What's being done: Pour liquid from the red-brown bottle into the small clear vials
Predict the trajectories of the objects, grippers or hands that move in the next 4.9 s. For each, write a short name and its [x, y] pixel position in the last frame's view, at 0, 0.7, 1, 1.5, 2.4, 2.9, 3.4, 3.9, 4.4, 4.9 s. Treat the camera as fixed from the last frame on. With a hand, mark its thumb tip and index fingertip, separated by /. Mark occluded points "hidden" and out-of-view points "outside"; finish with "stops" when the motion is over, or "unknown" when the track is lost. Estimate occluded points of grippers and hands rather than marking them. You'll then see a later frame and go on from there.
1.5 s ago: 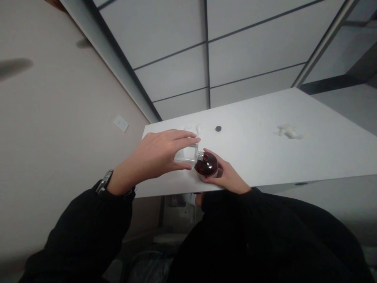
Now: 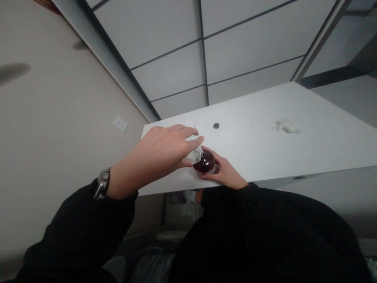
red-brown bottle: [206, 162] [206, 162] [206, 162] [206, 163] [211, 169] hidden hidden hidden hidden [205, 162]
left hand: [189, 158]/[198, 144] [190, 156]/[196, 148] [193, 154]/[198, 148] [192, 152]/[198, 149] [203, 153]/[201, 158] [201, 159]/[204, 164] [204, 159]/[208, 166] [207, 158]/[209, 165] [208, 154]/[211, 164] [188, 162]/[197, 140]
right hand: [199, 178]/[199, 146] [198, 178]/[199, 146] [198, 178]/[199, 146] [199, 178]/[199, 148] [198, 177]/[198, 152] [198, 177]/[198, 150] [198, 177]/[197, 154] [198, 177]/[196, 154] [198, 177]/[197, 156] [198, 178]/[199, 146]

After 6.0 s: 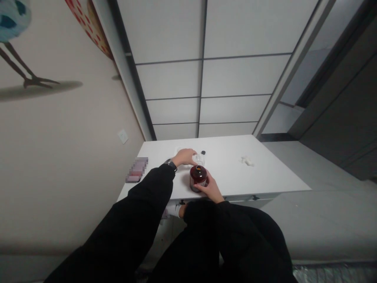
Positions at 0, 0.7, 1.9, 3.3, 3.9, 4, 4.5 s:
red-brown bottle: [199, 178] [200, 178] [210, 169] [208, 166] stops
clear square vial: hidden [179, 170] [192, 175] stops
left hand: [197, 165]/[197, 154] [180, 178]/[180, 166] [190, 185]/[189, 171] stops
right hand: [192, 185]/[198, 167] [194, 186]/[203, 169] [209, 176]/[209, 159] [212, 172]/[204, 157] stops

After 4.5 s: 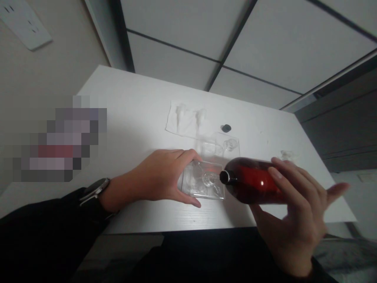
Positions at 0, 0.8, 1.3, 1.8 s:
left hand: [199, 207]/[197, 166] [201, 208]/[211, 166] stops

